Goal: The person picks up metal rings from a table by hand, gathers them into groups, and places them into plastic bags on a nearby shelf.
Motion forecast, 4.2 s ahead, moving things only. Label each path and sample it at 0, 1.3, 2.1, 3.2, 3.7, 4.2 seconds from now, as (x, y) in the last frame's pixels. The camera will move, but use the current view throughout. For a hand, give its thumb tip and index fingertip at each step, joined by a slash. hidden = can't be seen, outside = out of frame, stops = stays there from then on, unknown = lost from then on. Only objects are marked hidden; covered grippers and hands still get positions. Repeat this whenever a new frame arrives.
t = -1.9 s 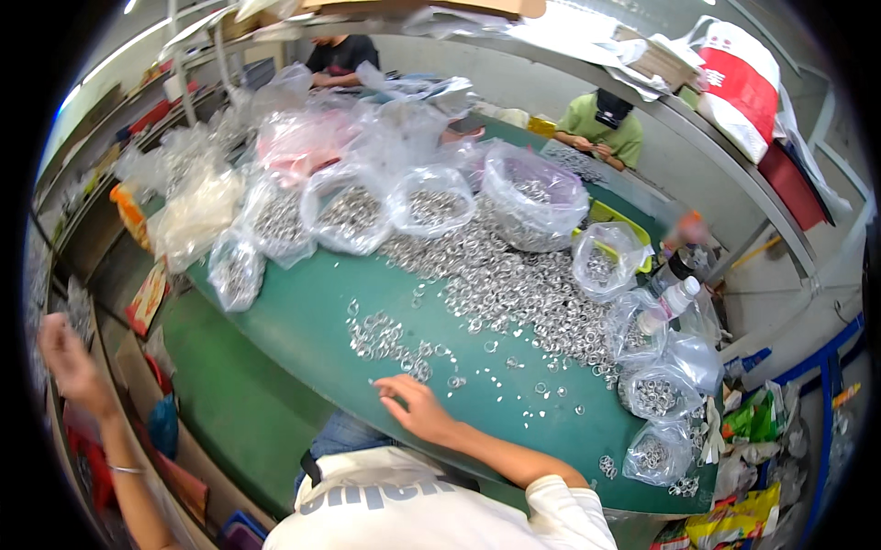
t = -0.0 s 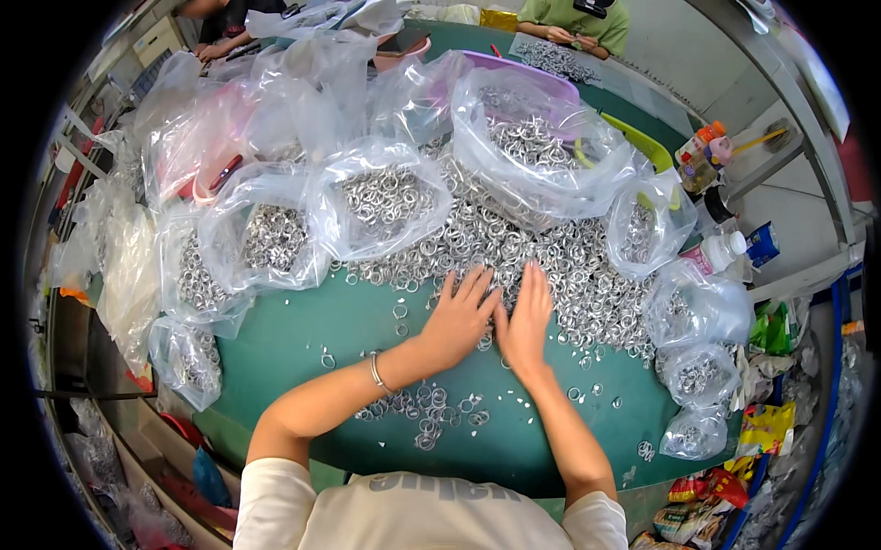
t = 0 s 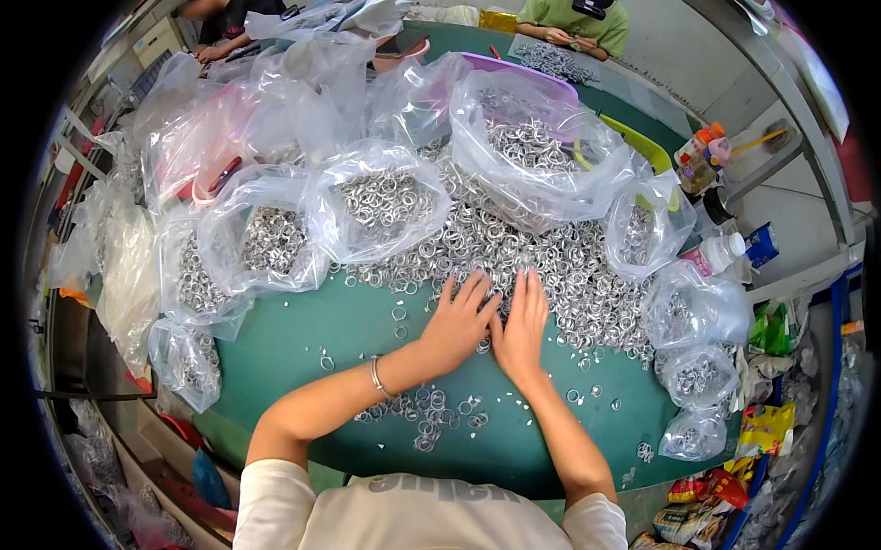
left hand: (483, 330)/(498, 295) (469, 338)/(481, 308) (437, 355)/(448, 324) (461, 342)/(481, 320) (460, 353)/(475, 332) (481, 364)/(493, 349)
right hand: (496, 309)/(519, 274) (494, 347)/(499, 312) (509, 364)/(520, 337) (508, 322)/(513, 315) (516, 327)/(521, 324) (489, 356)/(483, 350)

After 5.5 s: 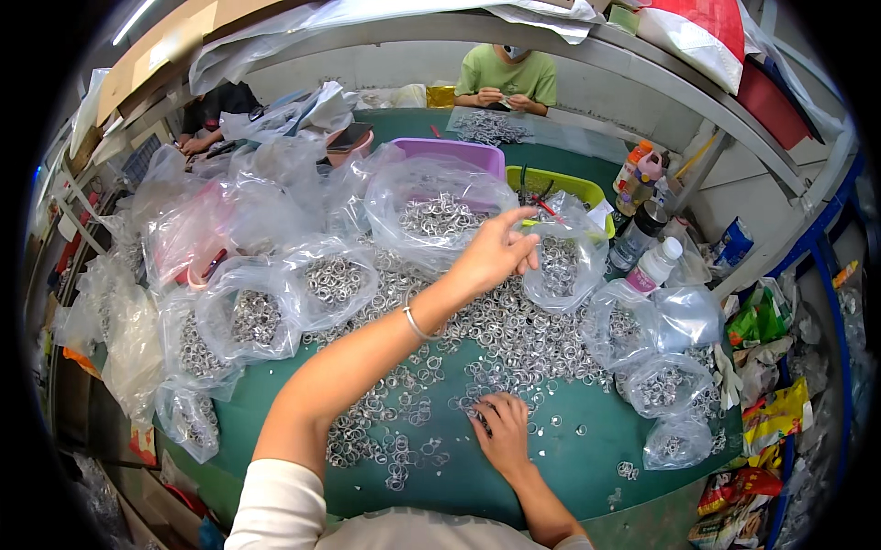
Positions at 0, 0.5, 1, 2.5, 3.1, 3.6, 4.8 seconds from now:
left hand: (537, 253)/(537, 227) (425, 393)/(442, 383) (415, 399)/(428, 393) (435, 416)/(447, 385) (398, 448)/(401, 421) (376, 443)/(377, 423) (421, 373)/(425, 354)
right hand: (475, 421)/(479, 409) (517, 416)/(520, 409) (515, 421)/(512, 408) (525, 420)/(533, 405) (504, 425)/(506, 414) (443, 415)/(443, 408) (457, 368)/(459, 357)

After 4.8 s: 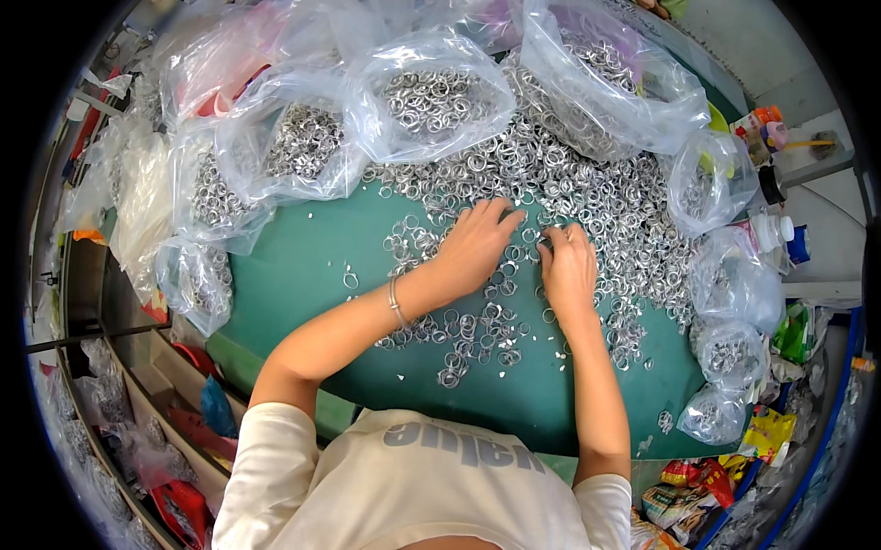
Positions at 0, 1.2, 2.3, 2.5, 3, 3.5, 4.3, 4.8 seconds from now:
small bunch of silver rings: hidden (573, 336) (578, 395) (589, 403) (606, 350) (614, 383) (595, 401) (637, 407)
left hand: (505, 244)/(516, 222) (668, 167)/(693, 147) (475, 373)/(493, 347) (479, 371)/(496, 350) (542, 376)/(564, 355) (535, 360)/(552, 337) (556, 368)/(580, 356) (579, 342)/(604, 330)
right hand: (545, 249)/(551, 236) (547, 331)/(550, 314) (566, 389)/(570, 386) (578, 397)/(585, 389) (596, 347)/(602, 341) (605, 369)/(610, 363) (582, 399)/(594, 390) (627, 399)/(635, 396)

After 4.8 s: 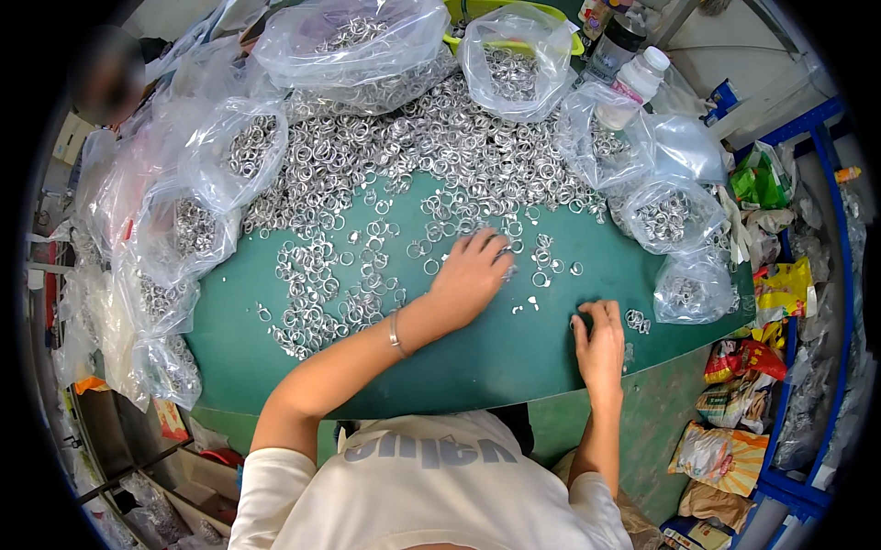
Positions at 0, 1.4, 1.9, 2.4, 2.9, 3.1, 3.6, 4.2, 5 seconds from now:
small bunch of silver rings: (584, 319) (575, 329) (575, 329) (575, 329) (575, 329) (575, 329) (575, 329) (560, 337) (539, 348)
left hand: (495, 282)/(512, 259) (373, 249)/(379, 232) (370, 267)/(378, 236) (370, 284)/(379, 248) (372, 322)/(372, 295) (386, 326)/(385, 300) (385, 286)/(385, 264) (471, 346)/(485, 320) (513, 365)/(531, 331)
right hand: (579, 316)/(585, 309) (499, 283)/(494, 266) (501, 265)/(497, 246) (460, 291)/(457, 277) (464, 279)/(459, 250) (442, 282)/(441, 250) (434, 284)/(433, 270) (544, 326)/(546, 316) (557, 337)/(561, 320)

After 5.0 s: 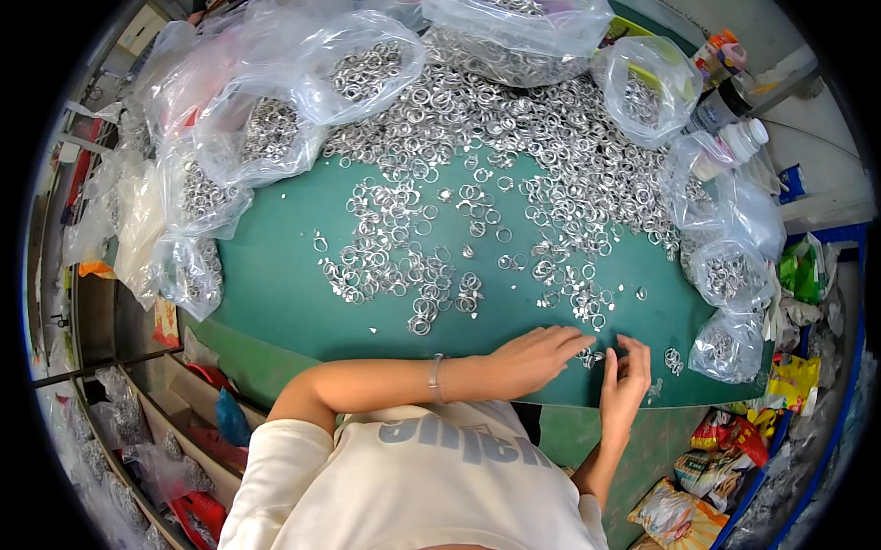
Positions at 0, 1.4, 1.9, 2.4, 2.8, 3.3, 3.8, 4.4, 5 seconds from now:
handful of silver rings: hidden hidden (379, 248) (402, 261) (413, 292) (417, 332) (387, 336) (276, 321) (326, 320)
left hand: (558, 367)/(586, 339) (386, 222)/(387, 208) (374, 245)/(387, 241) (401, 266)/(411, 260) (416, 298)/(422, 286) (423, 340)/(429, 331) (389, 341)/(394, 332) (275, 319)/(278, 311) (330, 320)/(325, 312)
right hand: (603, 353)/(612, 337) (424, 235)/(417, 206) (488, 219)/(481, 209) (471, 242)/(471, 224) (449, 221)/(445, 210) (437, 270)/(437, 258) (407, 302)/(402, 278) (285, 305)/(275, 286) (420, 277)/(413, 253)

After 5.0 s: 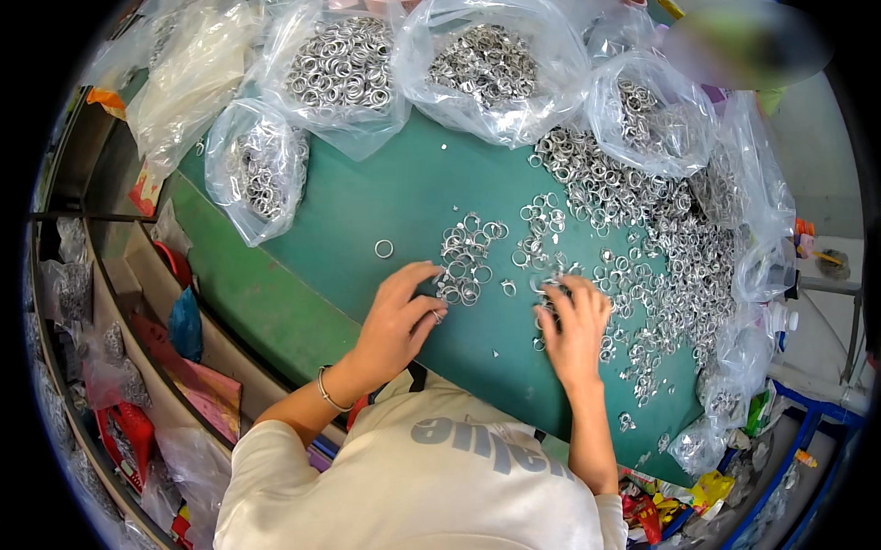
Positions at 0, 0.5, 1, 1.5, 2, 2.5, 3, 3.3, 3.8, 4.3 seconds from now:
handful of silver rings: (435, 315) (479, 290) (529, 354) (621, 392) (708, 422) (746, 367) hidden hidden hidden hidden
left hand: (437, 316)/(440, 307) (485, 291)/(501, 278) (527, 355)/(540, 334) (533, 367)/(549, 349) (530, 360)/(545, 342) (528, 355)/(541, 336) (542, 357)/(562, 343) (602, 376)/(623, 363) (610, 380)/(622, 364) (629, 339)/(639, 330)
right hand: (542, 310)/(550, 288) (606, 322)/(608, 314) (527, 371)/(538, 346) (620, 396)/(623, 386) (708, 421)/(714, 416) (746, 367)/(751, 363) (713, 354)/(722, 344) (632, 390)/(650, 376) (658, 390)/(663, 376) (645, 362)/(654, 343)

